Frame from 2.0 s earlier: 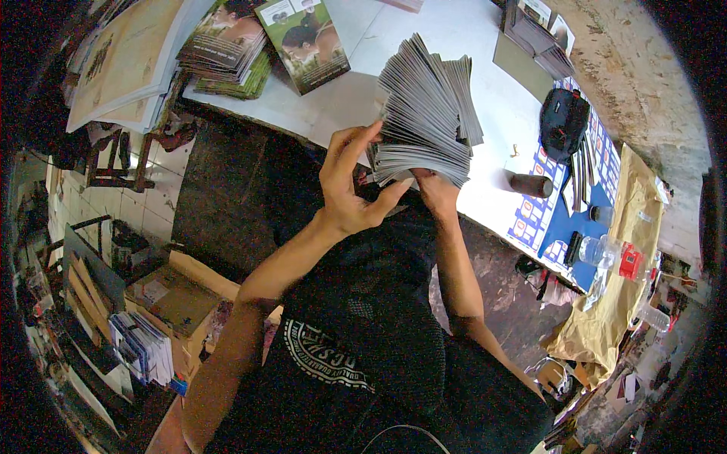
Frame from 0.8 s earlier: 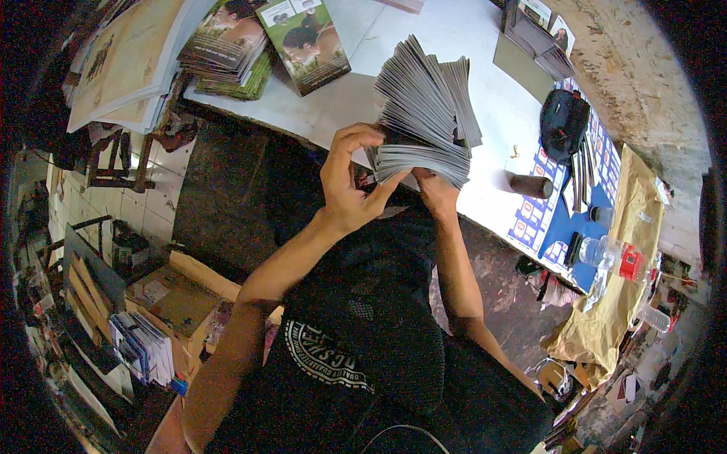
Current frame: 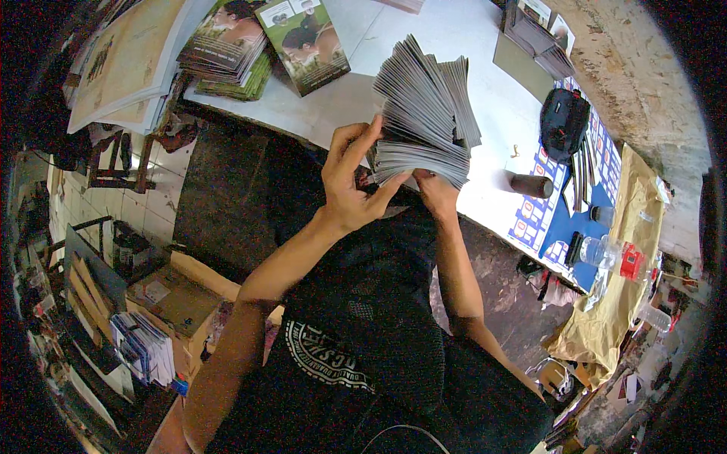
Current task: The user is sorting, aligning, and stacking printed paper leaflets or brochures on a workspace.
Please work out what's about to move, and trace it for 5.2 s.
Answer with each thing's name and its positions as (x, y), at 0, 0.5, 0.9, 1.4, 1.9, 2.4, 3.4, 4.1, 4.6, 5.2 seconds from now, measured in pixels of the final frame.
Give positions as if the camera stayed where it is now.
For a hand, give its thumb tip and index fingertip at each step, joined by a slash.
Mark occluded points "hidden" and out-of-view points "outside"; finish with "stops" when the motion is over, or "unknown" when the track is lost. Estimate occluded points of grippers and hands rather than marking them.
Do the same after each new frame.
thick stack of folded brochures: (420, 158) (421, 156) (421, 154) (422, 153) (421, 152) (421, 152) (420, 153) (419, 152) (419, 118) (430, 118)
stack of white portrait brochures: (416, 95) (416, 93) (414, 93) (415, 91) (414, 91) (413, 90) (412, 92) (410, 90) (449, 80) (482, 91)
left hand: (403, 168)/(378, 112) (399, 160)/(375, 126) (405, 161)/(376, 112) (403, 155)/(371, 125) (404, 159)/(376, 107) (406, 161)/(377, 113) (410, 163)/(368, 119) (411, 162)/(368, 110) (411, 126)/(402, 78) (420, 131)/(422, 99)
right hand: (401, 160)/(438, 126) (401, 160)/(435, 129) (400, 159)/(435, 127) (400, 159)/(432, 129) (400, 157)/(433, 127) (400, 160)/(432, 128) (401, 160)/(431, 128) (401, 158)/(430, 128) (405, 130)/(434, 108) (423, 151)/(444, 101)

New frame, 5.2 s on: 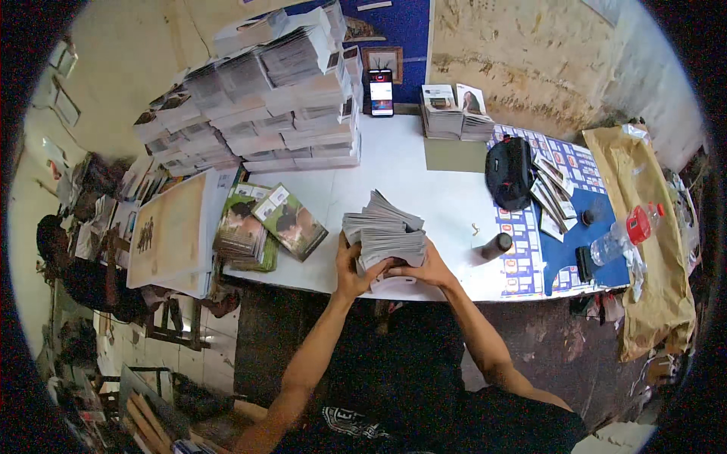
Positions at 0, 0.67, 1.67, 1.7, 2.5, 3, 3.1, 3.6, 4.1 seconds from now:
thick stack of folded brochures: (389, 245) (391, 242) (395, 235) (393, 233) (414, 174) (401, 201) (393, 219) (393, 257) (399, 256)
stack of white portrait brochures: (377, 222) (386, 221) (388, 209) (387, 208) (394, 193) (399, 184) stops
left hand: (385, 258)/(377, 235) (389, 264)/(384, 239) (389, 250)/(376, 226) (390, 248)/(377, 226) (414, 158)/(389, 167) (393, 197)/(384, 189) (385, 220)/(378, 208) (384, 287)/(351, 241) (387, 288)/(355, 245)
right hand: (392, 270)/(397, 226) (392, 264)/(393, 227) (407, 248)/(403, 230) (407, 247)/(404, 229) (416, 183)/(442, 176) (406, 215)/(415, 186) (403, 231)/(413, 203) (404, 278)/(405, 244) (403, 284)/(405, 262)

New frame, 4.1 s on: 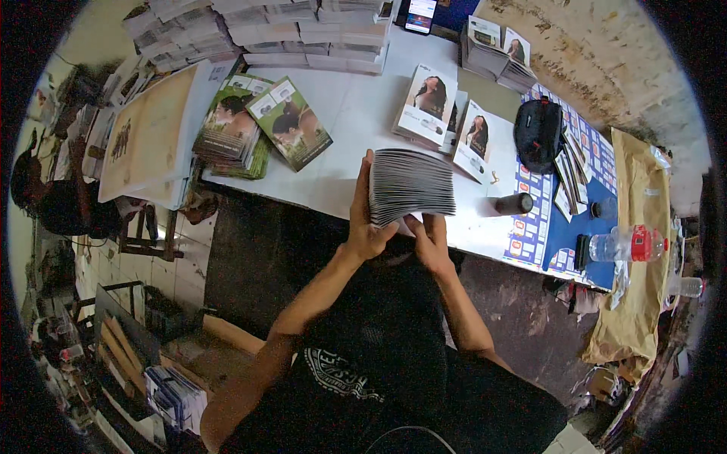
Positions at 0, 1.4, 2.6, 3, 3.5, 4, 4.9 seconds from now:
thick stack of folded brochures: (411, 185) (401, 169) (393, 172) (369, 183) (396, 190) (395, 198) (394, 218)
left hand: (395, 220)/(364, 161) (385, 198)/(367, 158) (377, 177)/(384, 157) (356, 174)/(352, 169) (397, 177)/(400, 152) (398, 193)/(404, 163) (389, 207)/(391, 179)
right hand: (406, 216)/(412, 192) (406, 200)/(418, 165) (466, 210)/(482, 193) (392, 201)/(391, 192) (416, 180)/(415, 167) (408, 193)/(419, 166) (425, 251)/(430, 243)

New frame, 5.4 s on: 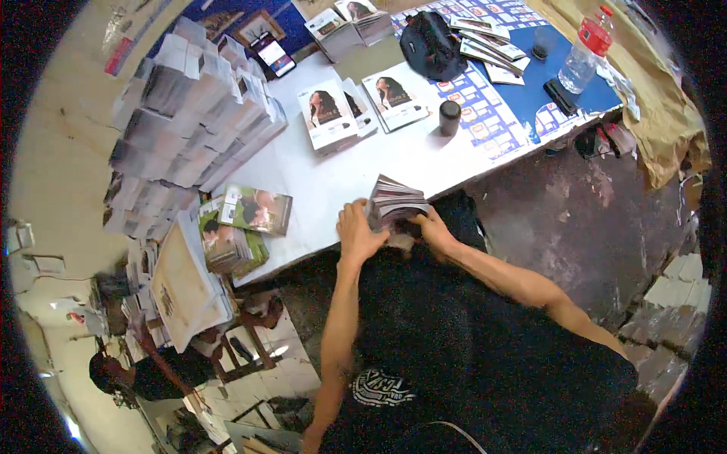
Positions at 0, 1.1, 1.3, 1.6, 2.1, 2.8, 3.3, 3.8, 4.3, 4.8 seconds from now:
thick stack of folded brochures: (396, 204) (343, 200) (341, 198) (354, 188) (512, 99) (483, 98) stops
thin stack of white portrait brochures: (395, 98) (395, 98) (395, 98) (395, 98) (395, 98) (395, 98) (394, 95) (395, 97) (349, 83) (308, 159)
left hand: (385, 226)/(363, 202) (348, 220)/(345, 214) (347, 216)/(344, 212) (354, 206)/(350, 199) (460, 150)/(455, 122) (323, 247)/(318, 238) (335, 110)/(304, 126) (326, 117)/(300, 126) (313, 106)/(325, 103) (275, 161)/(289, 146)
right hand: (410, 211)/(408, 200) (381, 206)/(371, 161) (383, 206)/(375, 160) (397, 195)/(389, 162) (525, 92)/(519, 91) (490, 88)/(501, 88) (382, 103)/(397, 75) (397, 91)/(410, 85) (356, 76)/(362, 81) (311, 150)/(326, 138)

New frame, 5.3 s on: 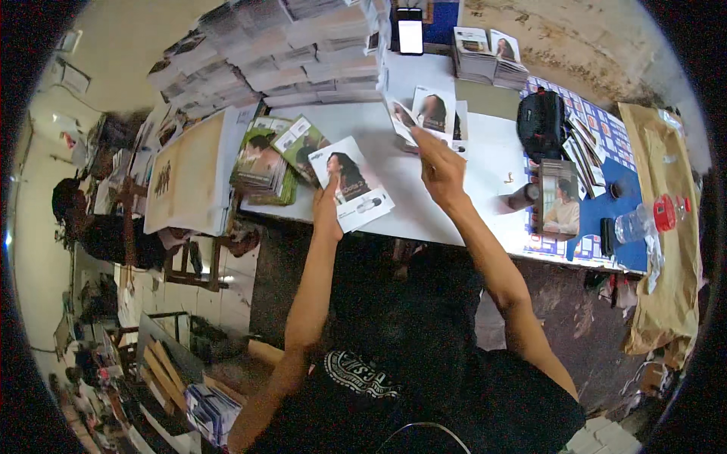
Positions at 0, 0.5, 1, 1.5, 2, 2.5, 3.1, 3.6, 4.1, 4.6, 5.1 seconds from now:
thin stack of white portrait brochures: (351, 184) (363, 184) (372, 178) (361, 196) (376, 197) (400, 173) (399, 189) (407, 189) (407, 202) (406, 203) (419, 184)
left hand: (333, 170)/(340, 167) (352, 173)/(354, 162) (343, 161)/(364, 154) (360, 184)/(356, 176) (351, 168)/(372, 164) (398, 184)/(387, 165) (400, 191)/(389, 174) (405, 193)/(401, 179) (376, 171)/(380, 169) (363, 165)/(373, 177) (396, 183)/(397, 182)
right hand: (421, 151)/(409, 131) (425, 155)/(424, 129) (399, 208)/(379, 197) (427, 160)/(417, 141) (418, 213)/(395, 191) (421, 179)/(425, 151) (414, 191)/(415, 179) (422, 196)/(422, 179) (427, 207)/(425, 206) (425, 207)/(423, 210) (436, 193)/(432, 187)

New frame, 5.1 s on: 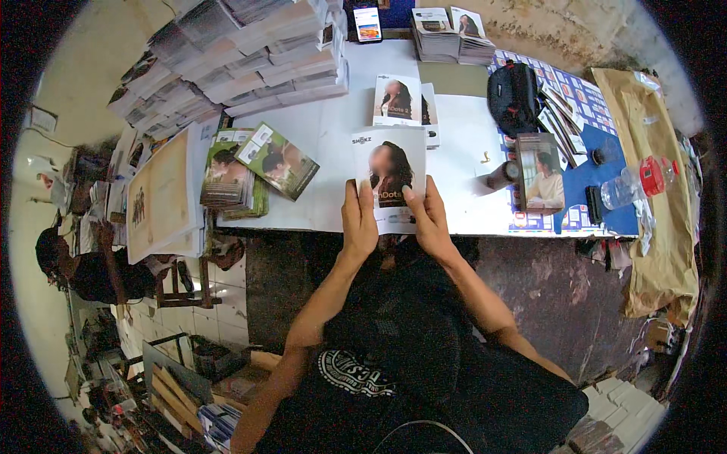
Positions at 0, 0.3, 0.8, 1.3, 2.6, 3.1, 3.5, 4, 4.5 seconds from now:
thick stack of folded brochures: (540, 171) (540, 171) (540, 171) (540, 171) (540, 171) (540, 171) (540, 171) (540, 171) (557, 194)
thin stack of white portrait brochures: (389, 178) (412, 166) (379, 208) (385, 202) (419, 182) (552, 153) (565, 157) (527, 161) (551, 183)
left hand: (364, 181)/(366, 179) (380, 208)/(386, 209) (343, 177)/(352, 175) (361, 186)/(363, 180) (349, 161)/(375, 154) (565, 179)/(552, 161) (561, 144)/(553, 135) (533, 186)/(513, 176) (538, 206)/(523, 190)
right hand: (407, 186)/(403, 180) (425, 173)/(421, 170) (399, 208)/(397, 205) (404, 204)/(403, 202) (456, 193)/(454, 187) (544, 197)/(558, 178) (581, 169)/(584, 151) (539, 169)/(540, 173) (563, 195)/(557, 189)

